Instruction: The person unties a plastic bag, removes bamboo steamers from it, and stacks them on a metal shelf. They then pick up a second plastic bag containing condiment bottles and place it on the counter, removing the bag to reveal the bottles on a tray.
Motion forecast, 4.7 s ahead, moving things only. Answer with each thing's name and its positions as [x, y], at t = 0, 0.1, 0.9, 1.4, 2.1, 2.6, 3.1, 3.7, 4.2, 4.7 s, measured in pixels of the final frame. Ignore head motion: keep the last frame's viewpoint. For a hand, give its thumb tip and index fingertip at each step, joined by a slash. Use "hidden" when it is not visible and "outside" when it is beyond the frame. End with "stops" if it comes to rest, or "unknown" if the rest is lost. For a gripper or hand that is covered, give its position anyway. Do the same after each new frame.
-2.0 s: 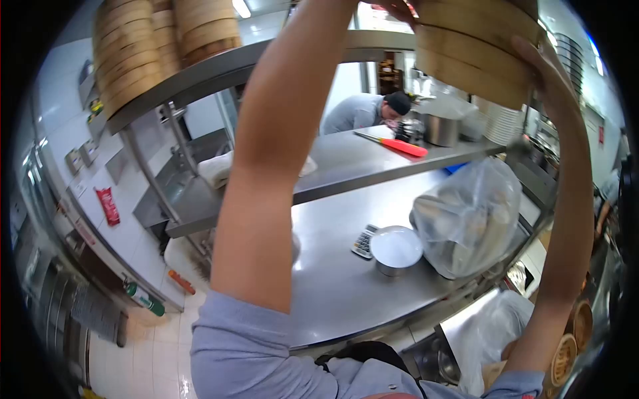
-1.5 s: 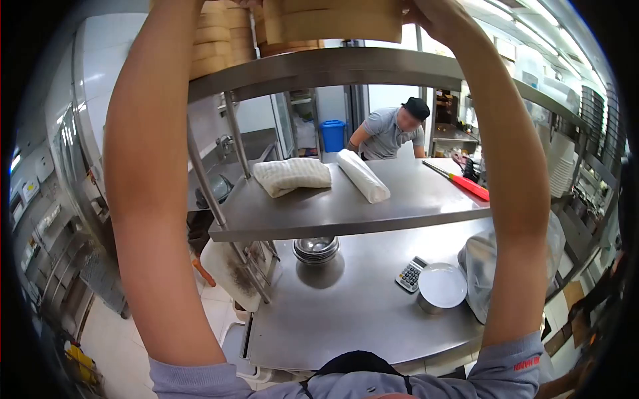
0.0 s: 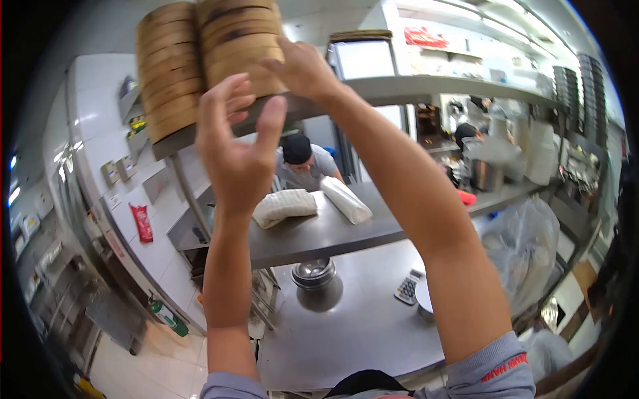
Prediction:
tall bamboo steamer stack with dark streaks: [243, 45] [246, 58] stops
medium bamboo steamer stack with brown base: hidden hidden hidden hidden hidden hidden hidden hidden [516, 112] [375, 54]
left hand: [281, 104]/[249, 79] [312, 173]/[282, 137] unknown
right hand: [264, 59]/[279, 51] [326, 117]/[336, 88] unknown

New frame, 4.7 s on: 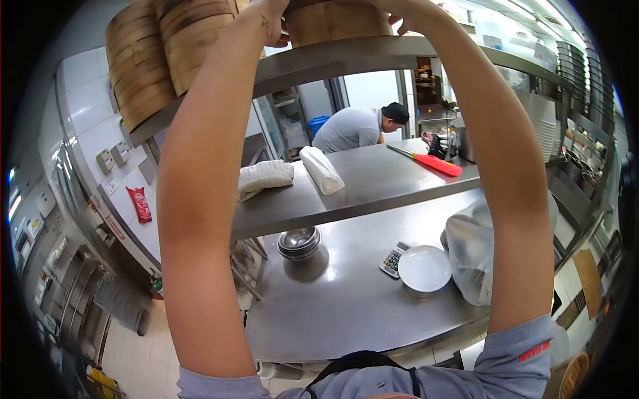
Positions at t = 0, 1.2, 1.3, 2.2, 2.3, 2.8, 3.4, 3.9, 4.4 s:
medium bamboo steamer stack with brown base: [337, 18] [299, 22] stops
tall pale bamboo steamer stack: hidden hidden hidden [550, 381] [549, 379] [563, 375] [590, 204] [337, 17] [297, 9]
left hand: outside/[298, 5] [280, 209]/[254, 150] unknown
right hand: outside [298, 10]/outside unknown

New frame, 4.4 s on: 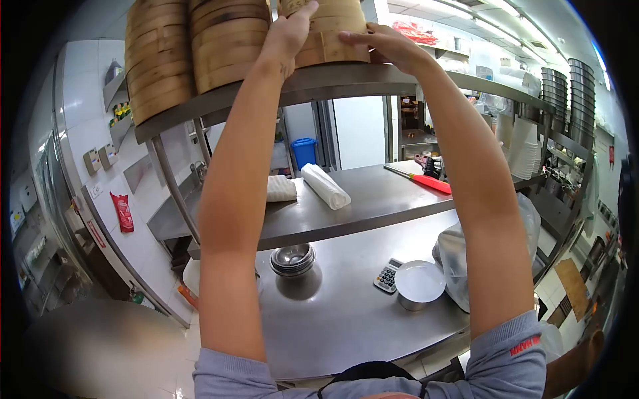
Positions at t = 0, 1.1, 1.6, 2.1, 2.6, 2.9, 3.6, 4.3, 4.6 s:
tall pale bamboo steamer stack: [327, 28] hidden hidden [293, 24] stops
short bamboo steamer stack: [510, 389] [510, 389] [522, 379] [568, 195] [494, 109] [419, 61] [372, 46] [429, 69] hidden
left hand: outside/[299, 14] [543, 355]/[540, 363] [529, 348]/[527, 362] [565, 184]/[548, 165] unknown
right hand: [340, 35]/[350, 35] outside [508, 385]/[525, 382] [555, 240]/[570, 214] unknown

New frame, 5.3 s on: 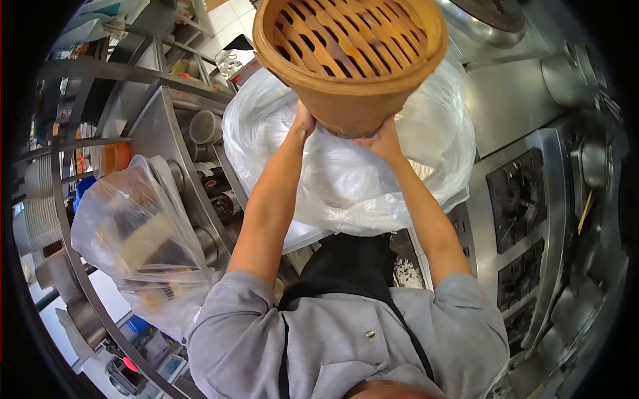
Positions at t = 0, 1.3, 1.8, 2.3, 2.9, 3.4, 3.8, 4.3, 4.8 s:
large whitish plastic bag: [349, 165] [349, 165] [349, 165] [349, 165] [349, 165] [349, 165] [349, 165] [343, 134] [286, 165]

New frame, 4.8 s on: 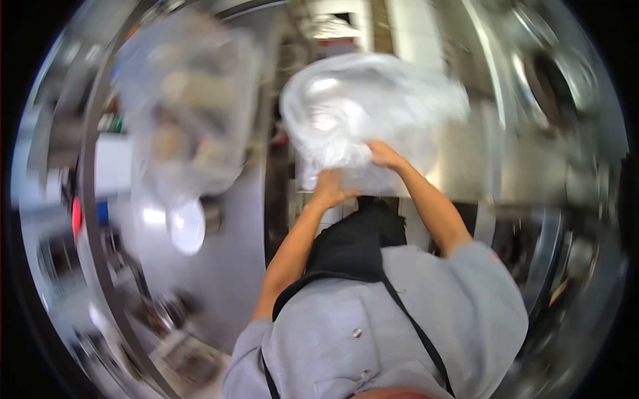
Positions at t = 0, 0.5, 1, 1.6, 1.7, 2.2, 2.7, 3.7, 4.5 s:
large whitish plastic bag: [364, 120] [285, 254] [225, 350] [214, 328] [211, 334] [216, 341] stops
white plate: [187, 225] [187, 225] [187, 225] [187, 225] [185, 223] [179, 228] [170, 242] stops
small steel pot: [211, 216] [211, 216] [211, 216] [211, 216] [214, 223] [205, 228] [194, 232] stops
clear plastic bag: [185, 105] [185, 105] [185, 105] [185, 105] [185, 105] [185, 105] [185, 105] [200, 138] [202, 140]
left hand: [358, 194]/[341, 159] [255, 252]/[266, 234] [237, 338]/[226, 343] [221, 329]/[211, 333] [218, 335]/[206, 341] [217, 366]/[203, 385] [210, 282]/[204, 276] [216, 190]/[215, 182] [236, 208]/[246, 205]
right hand: [361, 153]/[356, 147] [291, 278]/[267, 253] [214, 368]/[190, 356] [203, 239]/[209, 216] [191, 219]/[202, 193] [189, 223]/[190, 204] [226, 212]/[226, 214] [245, 127]/[246, 131] [253, 121]/[253, 125]

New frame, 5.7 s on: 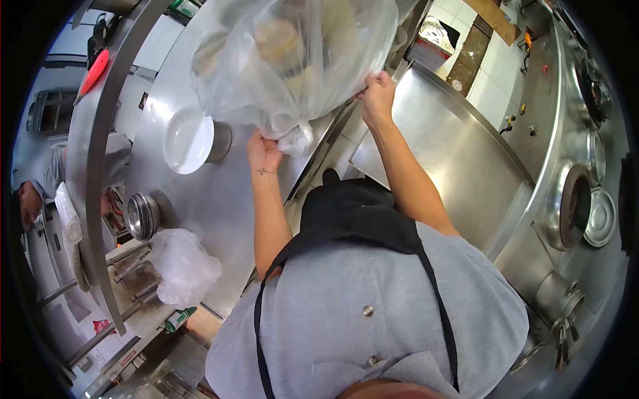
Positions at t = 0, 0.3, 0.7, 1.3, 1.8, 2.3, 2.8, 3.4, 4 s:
clear plastic bag: [293, 65] [298, 80] [286, 37] [310, 15] outside outside outside outside [325, 167]
left hand: [261, 123]/[267, 113] [228, 136]/[235, 127] [175, 87]/[182, 77] outside unknown
right hand: [367, 70]/[364, 75] [414, 53]/[412, 58] [408, 8]/[403, 4] [394, 9]/outside unknown

